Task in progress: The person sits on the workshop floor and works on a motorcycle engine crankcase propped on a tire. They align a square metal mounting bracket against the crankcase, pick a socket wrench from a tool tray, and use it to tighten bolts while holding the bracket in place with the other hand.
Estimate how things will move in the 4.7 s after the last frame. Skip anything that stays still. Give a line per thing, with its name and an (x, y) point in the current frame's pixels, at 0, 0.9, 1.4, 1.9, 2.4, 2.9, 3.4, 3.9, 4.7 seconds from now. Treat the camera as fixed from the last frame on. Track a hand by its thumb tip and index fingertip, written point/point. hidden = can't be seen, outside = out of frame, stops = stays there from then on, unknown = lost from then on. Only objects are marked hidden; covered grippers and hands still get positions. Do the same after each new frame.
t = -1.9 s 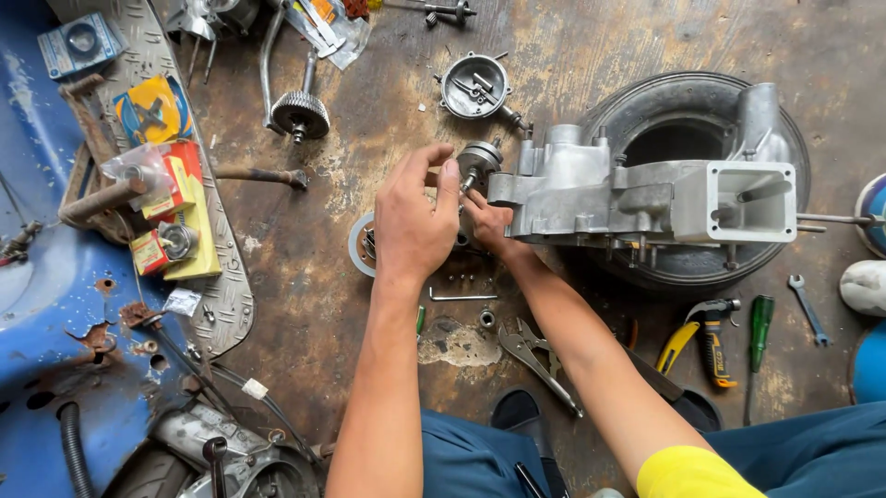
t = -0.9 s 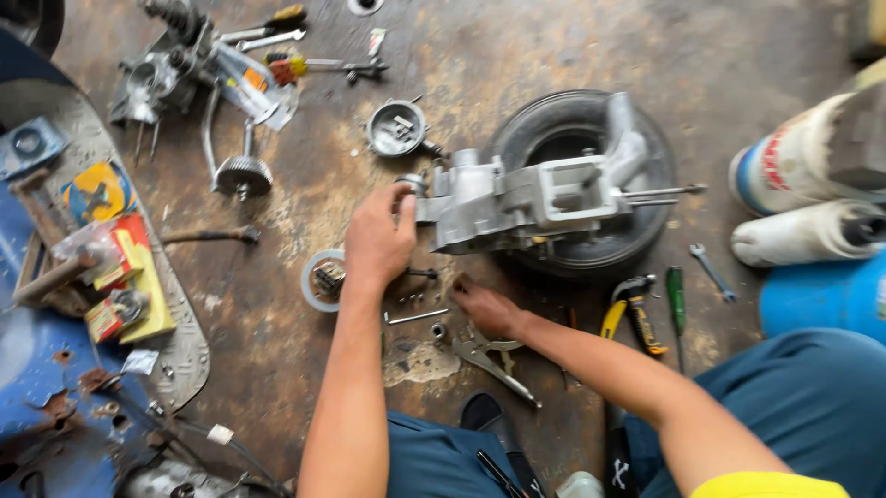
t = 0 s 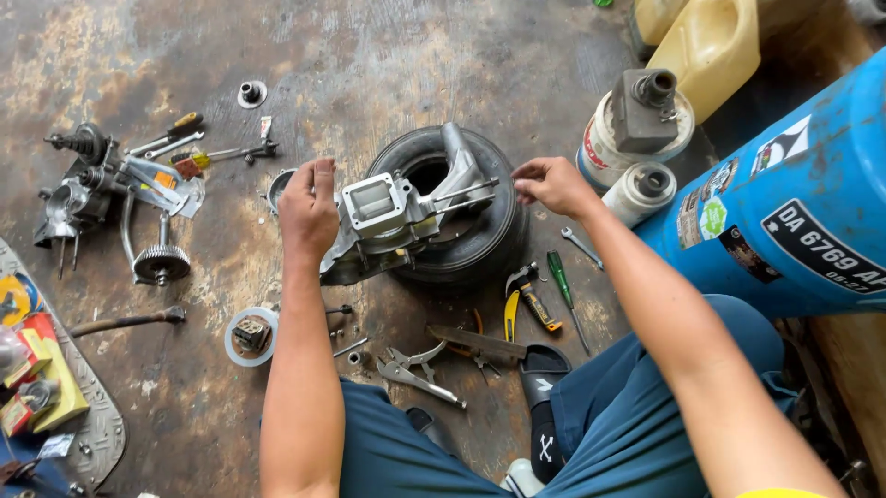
left hand: (323, 163)/(335, 165) (344, 161)/(358, 160) (341, 161)/(356, 159) (341, 160)/(357, 158) (340, 162)/(357, 160) (340, 160)/(357, 160) (336, 159)/(356, 159) stops
right hand: (520, 185)/(516, 176) (493, 197)/(492, 192) (489, 183)/(485, 196) (514, 159)/(489, 175) (516, 158)/(494, 180) (502, 167)/(483, 189) (484, 187)/(478, 194) (493, 176)/(481, 194) (484, 189)/(479, 199)

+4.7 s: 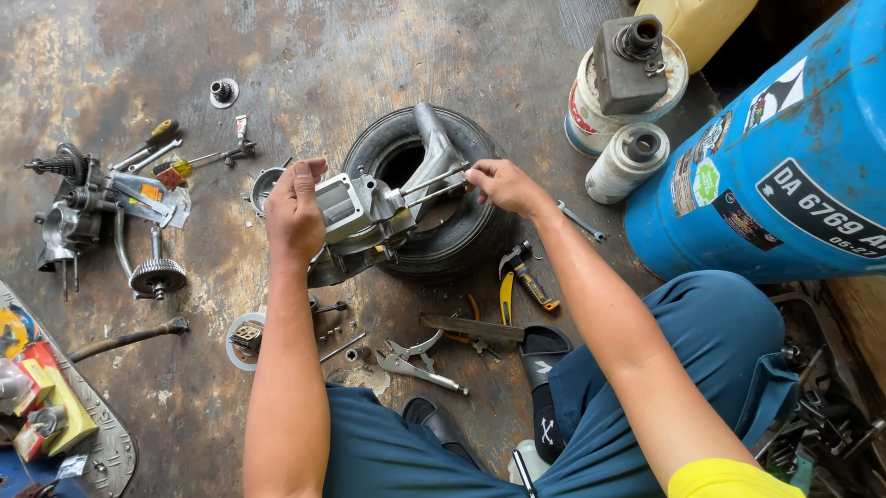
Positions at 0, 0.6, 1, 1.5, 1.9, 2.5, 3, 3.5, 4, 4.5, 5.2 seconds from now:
silver engine crankcase: (360, 214) (361, 216) (359, 215) (360, 218) (359, 220) (358, 214) (359, 225) (355, 230) (362, 231) (375, 227) (373, 235)
left hand: (299, 165)/(326, 163) (299, 170)/(325, 168) (297, 171)/(323, 170) (297, 171)/(322, 170) (297, 172)/(322, 171) (295, 168)/(321, 167) (255, 189)/(285, 182) (240, 239)/(260, 230) (266, 251)/(281, 242) (347, 223)/(316, 209) (389, 258)/(329, 213)
right hand: (469, 175)/(467, 186) (466, 178)/(464, 192) (469, 175)/(465, 176) (463, 157)/(464, 180) (476, 140)/(460, 166) (460, 170)/(458, 170) (475, 136)/(468, 126) (432, 141)/(419, 143) (426, 182)/(418, 177) (438, 225)/(428, 199) (454, 218)/(458, 220)

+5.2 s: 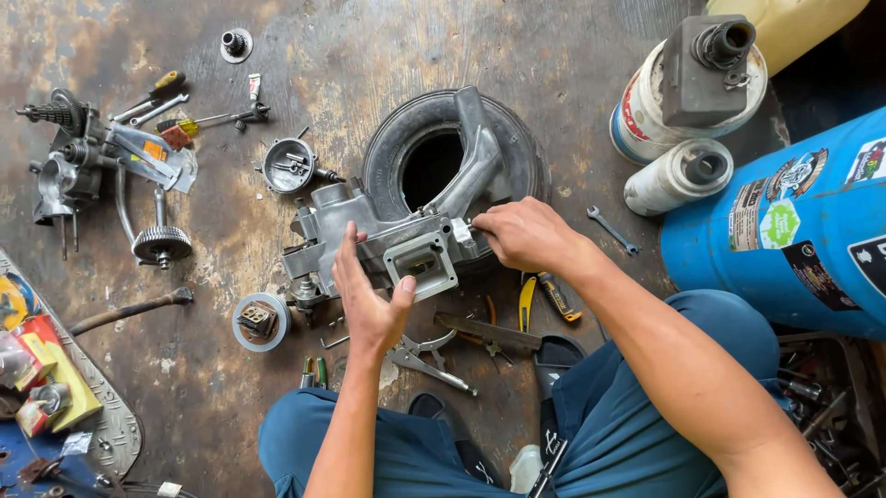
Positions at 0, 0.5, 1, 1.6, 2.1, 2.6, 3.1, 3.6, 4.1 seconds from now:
silver engine crankcase: (395, 242) (396, 243) (397, 248) (385, 222) (398, 220) (409, 215) (408, 218) (412, 214) (405, 226)
left hand: (417, 283)/(351, 221) (420, 289)/(353, 226) (418, 289)/(351, 229) (348, 224)/(318, 200) (312, 210)/(334, 199) (355, 189)/(368, 191) (357, 189)/(367, 200) (365, 185)/(369, 198) (351, 218)/(364, 205)
right hand: (486, 234)/(489, 236) (461, 239)/(470, 231) (519, 175)/(505, 161) (486, 178)/(484, 173) (492, 188)/(487, 170) (498, 219)/(489, 202) (494, 220)/(486, 202) (490, 214)/(483, 198) (478, 210)/(472, 203)

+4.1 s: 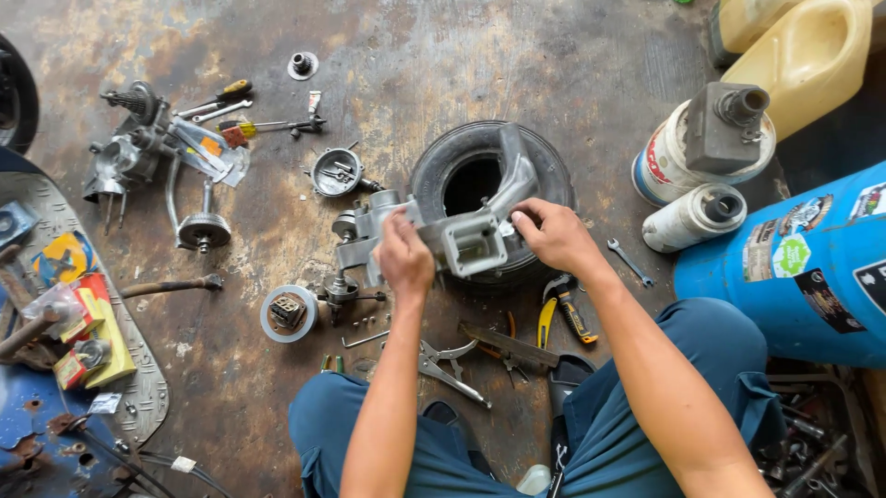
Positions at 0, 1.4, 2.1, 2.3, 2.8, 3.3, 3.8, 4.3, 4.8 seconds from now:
silver engine crankcase: (443, 232) (426, 258) (425, 259) (424, 259) (427, 257) stops
left hand: (400, 217)/(409, 208) (407, 269)/(411, 241) (405, 270)/(408, 241) (405, 269)/(408, 241) (400, 273)/(403, 242) (404, 275)/(410, 252) stops
right hand: (519, 221)/(511, 216) (479, 237)/(487, 242) (481, 234)/(483, 243) (482, 232)/(474, 235) (481, 226)/(480, 232) (475, 229)/(481, 238) (462, 244)/(458, 235) (464, 235)/(460, 232) (467, 235)/(465, 234)

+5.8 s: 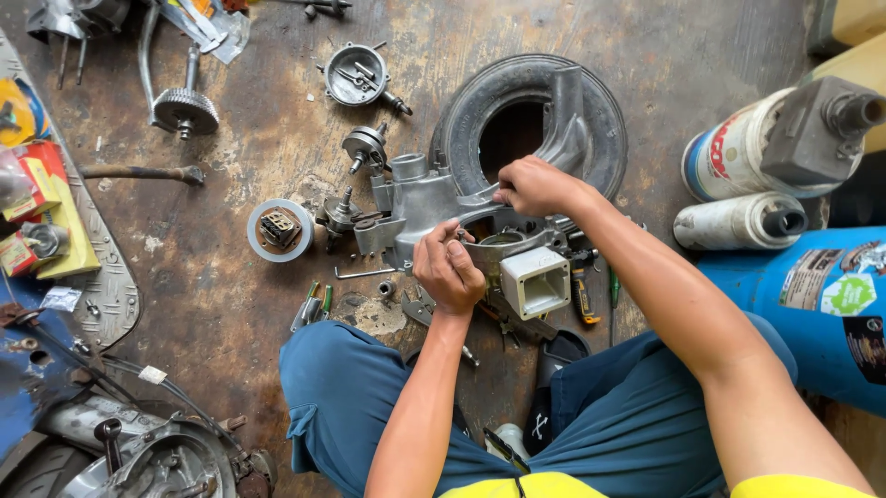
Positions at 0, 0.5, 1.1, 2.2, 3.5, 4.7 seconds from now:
silver engine crankcase: (468, 224) (463, 224) (458, 250) (549, 175) (527, 94) (527, 94)
left hand: (452, 241)/(459, 223) (464, 220)/(418, 209) (429, 255)/(425, 263) unknown
right hand: (497, 198)/(514, 198) (501, 211)/(526, 214) (511, 232)/(514, 251) (553, 221)/(509, 209) (687, 492)/(682, 478) outside

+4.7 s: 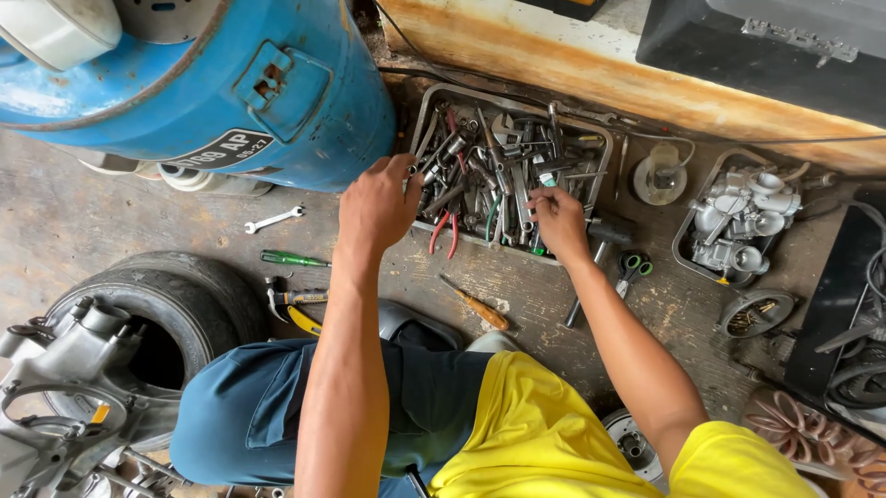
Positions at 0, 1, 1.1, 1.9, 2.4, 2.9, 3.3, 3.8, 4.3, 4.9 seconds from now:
metal socket wrench: hidden hidden hidden (592, 207) (607, 201) (556, 195) (565, 210) (587, 242) (462, 240) (73, 366)
left hand: (414, 177)/(411, 164) (407, 166)/(401, 155) (410, 166)/(404, 154) (429, 156)/(428, 145) (447, 178)/(448, 164) (439, 221)/(435, 185) (407, 226)/(404, 200) (417, 231)/(415, 209) (368, 259)/(375, 233) (42, 392)/(43, 394)
right hand: (542, 203)/(530, 196) (545, 209)/(534, 204) (555, 203)/(544, 197) (590, 213)/(599, 195) (630, 205)/(628, 197) (547, 206)/(545, 193) (567, 217)/(560, 203) (589, 249)/(587, 242) (476, 230)/(469, 221) (134, 380)/(73, 321)

